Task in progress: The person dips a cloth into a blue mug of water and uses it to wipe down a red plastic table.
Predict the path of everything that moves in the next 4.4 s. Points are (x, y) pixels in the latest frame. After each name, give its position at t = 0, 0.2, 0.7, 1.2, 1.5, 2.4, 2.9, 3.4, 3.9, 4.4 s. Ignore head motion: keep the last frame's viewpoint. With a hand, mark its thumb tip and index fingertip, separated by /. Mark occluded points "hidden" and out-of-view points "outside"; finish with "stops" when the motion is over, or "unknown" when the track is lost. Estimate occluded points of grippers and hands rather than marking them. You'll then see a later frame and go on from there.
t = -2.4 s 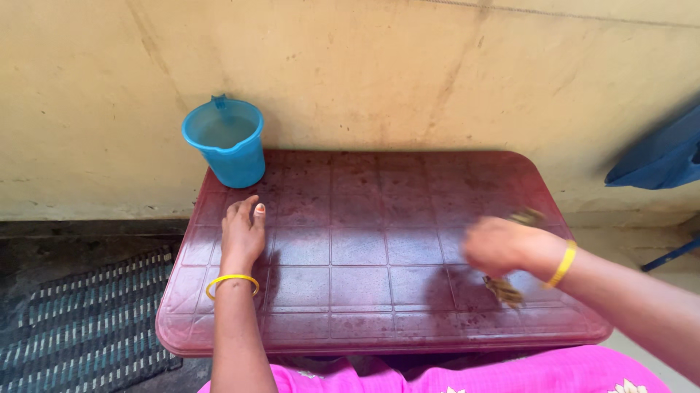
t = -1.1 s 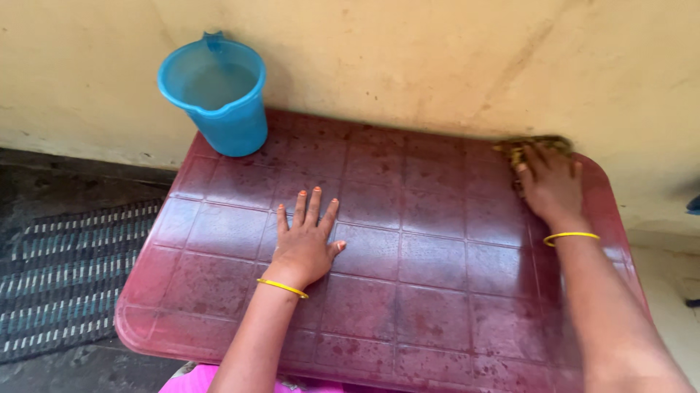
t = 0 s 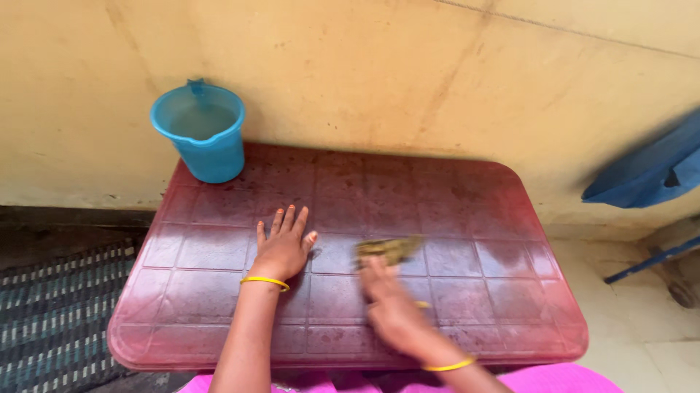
yellow and black patterned cloth: (388, 255) (284, 284) (450, 221) (353, 211) (202, 264) (471, 227) (451, 186) (556, 272) (317, 263) (351, 305)
left hand: (313, 233)/(301, 205) (275, 208)/(257, 184) (281, 217)/(263, 189) (260, 209)/(243, 184) (252, 209)/(237, 186) (395, 267)/(393, 236) (475, 211)/(462, 190) (549, 329)/(557, 312) (284, 284)/(286, 275) (375, 330)/(366, 329)
right hand: (379, 306)/(368, 270) (305, 319)/(280, 308) (493, 226)/(490, 212) (314, 237)/(311, 230) (254, 323)/(237, 322) (537, 235)/(535, 223) (574, 237)/(574, 228) (580, 237)/(580, 230) (560, 236)/(558, 228) (544, 233)/(540, 227)

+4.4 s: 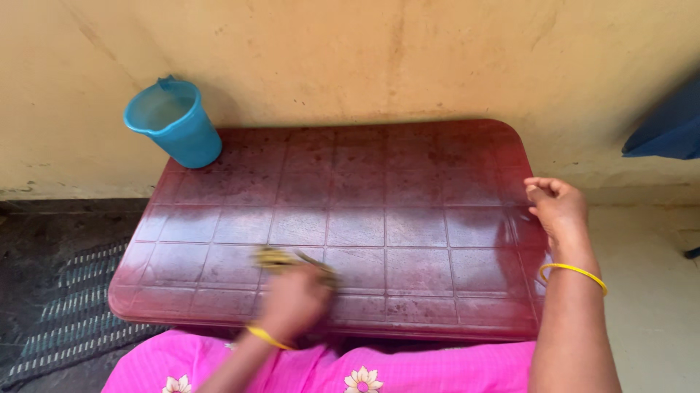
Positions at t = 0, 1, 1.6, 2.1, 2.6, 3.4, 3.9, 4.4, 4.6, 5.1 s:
yellow and black patterned cloth: (293, 266) (321, 175) (517, 237) (201, 203) (320, 224) (415, 175) (489, 264) (174, 219) (135, 254) (384, 277)
left hand: (320, 289)/(315, 290) (338, 182)/(326, 175) (517, 290)/(519, 266) (216, 229)/(202, 218) (347, 240)/(349, 236) (428, 201)/(427, 178) (471, 337)/(477, 311) (185, 252)/(181, 233) (172, 266)/(162, 252) (407, 272)/(417, 257)
right hand: (530, 188)/(527, 182) (519, 188)/(518, 183) (547, 184)/(543, 180) (538, 185)/(535, 180) (526, 184)/(521, 180) (539, 179)/(535, 175) (543, 182)/(540, 177) (526, 185)/(522, 180) (524, 184)/(520, 180) (522, 190)/(517, 187)

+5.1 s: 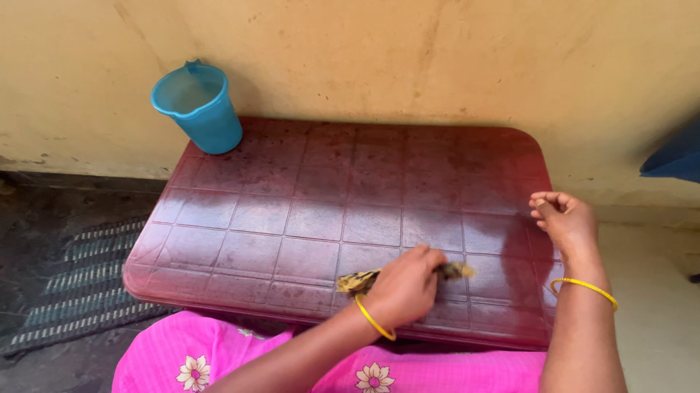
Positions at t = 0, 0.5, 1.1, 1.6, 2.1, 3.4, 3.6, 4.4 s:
yellow and black patterned cloth: (399, 277) (332, 217) (274, 181) (501, 139) (520, 253) (309, 171) (345, 184) (539, 254)
left hand: (424, 274)/(435, 260) (264, 203)/(259, 185) (260, 177)/(253, 163) (296, 212)/(290, 181) (291, 212)/(284, 181) (212, 170)/(201, 152) (186, 161)/(174, 144) (269, 215)/(270, 192)
right hand: (541, 201)/(536, 198) (392, 223)/(389, 211) (261, 208)/(261, 209) (505, 173)/(509, 165) (466, 254)/(462, 242) (274, 183)/(274, 168) (175, 266)/(175, 250) (527, 283)/(540, 259)

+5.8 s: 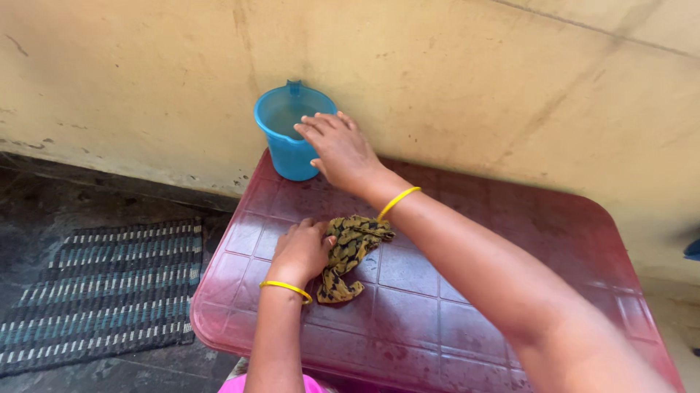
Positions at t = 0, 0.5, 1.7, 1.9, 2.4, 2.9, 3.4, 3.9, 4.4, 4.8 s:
yellow and black patterned cloth: (348, 251) (348, 251) (351, 246) (300, 283) (374, 161) (361, 194) (337, 279) (669, 361) (291, 306) (431, 196)
blue plastic mug: (293, 131) (368, 150) (562, 216) stops
left hand: (333, 238)/(327, 225) (331, 240)/(324, 231) (318, 220)/(306, 199) (282, 189)/(265, 169) (294, 194)/(284, 177) (259, 196)/(256, 183) (273, 198)/(269, 187) (282, 202)/(276, 189) (280, 200)/(273, 188) (273, 199)/(265, 187)
right hand: (316, 162)/(299, 124) (391, 166)/(388, 161) (333, 316)/(310, 308) (267, 327)/(249, 310) (353, 178)/(356, 160) (351, 224)/(351, 202) (344, 335)/(336, 297) (622, 369)/(643, 346) (298, 345)/(278, 330) (449, 203)/(448, 187)

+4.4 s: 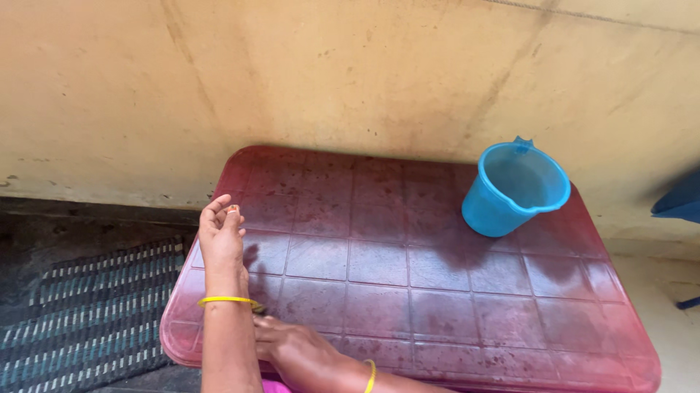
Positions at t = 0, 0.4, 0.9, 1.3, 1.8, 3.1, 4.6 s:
yellow and black patterned cloth: (259, 311) (394, 185) (277, 174) (199, 333) (557, 353) (591, 277) (527, 266)
left hand: (237, 210)/(229, 199) (229, 210)/(221, 199) (231, 207)/(222, 195) (222, 209)/(213, 196) (235, 207)/(227, 196) (377, 263)/(375, 238) (553, 300)/(559, 277)
right hand: (263, 348)/(241, 337) (408, 190)/(406, 174) (276, 196)/(279, 190) (252, 337)/(245, 329) (565, 347)/(556, 344) (568, 317)/(552, 303) (588, 244)/(587, 235)

